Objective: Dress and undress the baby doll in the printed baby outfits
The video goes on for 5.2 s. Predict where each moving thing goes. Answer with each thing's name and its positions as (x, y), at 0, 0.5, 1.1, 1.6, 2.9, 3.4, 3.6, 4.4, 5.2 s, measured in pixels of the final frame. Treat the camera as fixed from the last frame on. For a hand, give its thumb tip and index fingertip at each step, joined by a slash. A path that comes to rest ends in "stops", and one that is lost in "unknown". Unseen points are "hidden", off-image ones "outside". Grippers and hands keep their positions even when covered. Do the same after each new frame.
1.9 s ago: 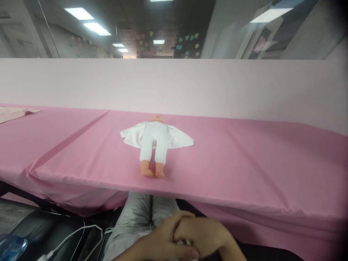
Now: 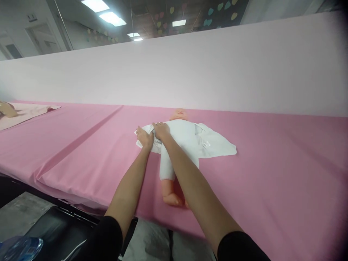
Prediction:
baby doll: (181, 144) (181, 143) (182, 143) (180, 143) (180, 139) (179, 141) (176, 141) (169, 138) (168, 139)
white baby shirt: (212, 144) (212, 143) (213, 144) (212, 143) (208, 148) (205, 144) (204, 144) (210, 141) (211, 144)
left hand: (150, 133)/(138, 126) (146, 135)/(147, 129) (145, 138)/(147, 130) (150, 135)/(150, 130) (207, 143)/(205, 142) (197, 132)/(193, 138) (192, 130)/(189, 136) (197, 142)/(198, 140) (199, 134)/(203, 132)
right hand: (156, 131)/(153, 124) (158, 129)/(156, 125) (159, 128)/(155, 120) (153, 130)/(154, 123) (204, 135)/(214, 129) (215, 139)/(221, 132) (215, 139)/(215, 139) (215, 133)/(210, 126) (213, 136)/(209, 127)

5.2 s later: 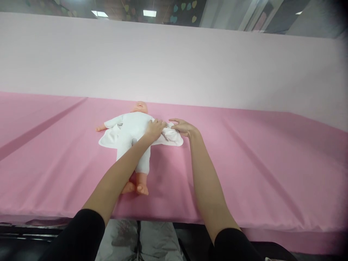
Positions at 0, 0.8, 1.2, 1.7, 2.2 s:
left hand: (160, 127)/(164, 125) (165, 122)/(161, 122) (167, 132)/(165, 124) (171, 132)/(165, 127) (165, 123)/(166, 125)
right hand: (171, 129)/(169, 120) (174, 123)/(170, 117) (175, 125)/(171, 117) (175, 129)/(171, 125) (177, 135)/(172, 131)

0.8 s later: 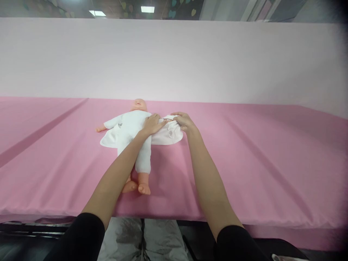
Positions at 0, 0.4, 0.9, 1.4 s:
white baby shirt: (170, 132) (171, 134) (172, 137) (171, 139)
left hand: (165, 120)/(161, 121) (167, 130)/(166, 122) (171, 130)/(166, 126) (165, 122)/(167, 124)
right hand: (174, 121)/(171, 115) (176, 123)/(171, 115) (175, 128)/(171, 123) (178, 133)/(173, 129)

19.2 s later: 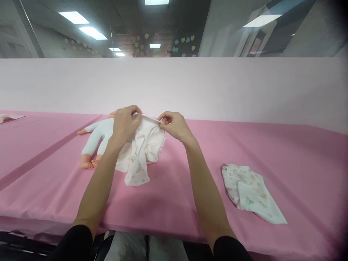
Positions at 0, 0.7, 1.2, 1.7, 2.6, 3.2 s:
cream printed baby shirt: (141, 149) (155, 136) (164, 130) (157, 151) (160, 152) (158, 156)
left hand: (136, 116)/(142, 117) (115, 111)/(119, 104) (125, 114)/(123, 114) (128, 122)/(125, 127) (128, 117)/(127, 123) (132, 133)/(130, 135)
right hand: (162, 127)/(158, 124) (187, 111)/(188, 107) (215, 105)/(213, 108) (194, 119)/(194, 123) (195, 120)/(196, 119) unknown

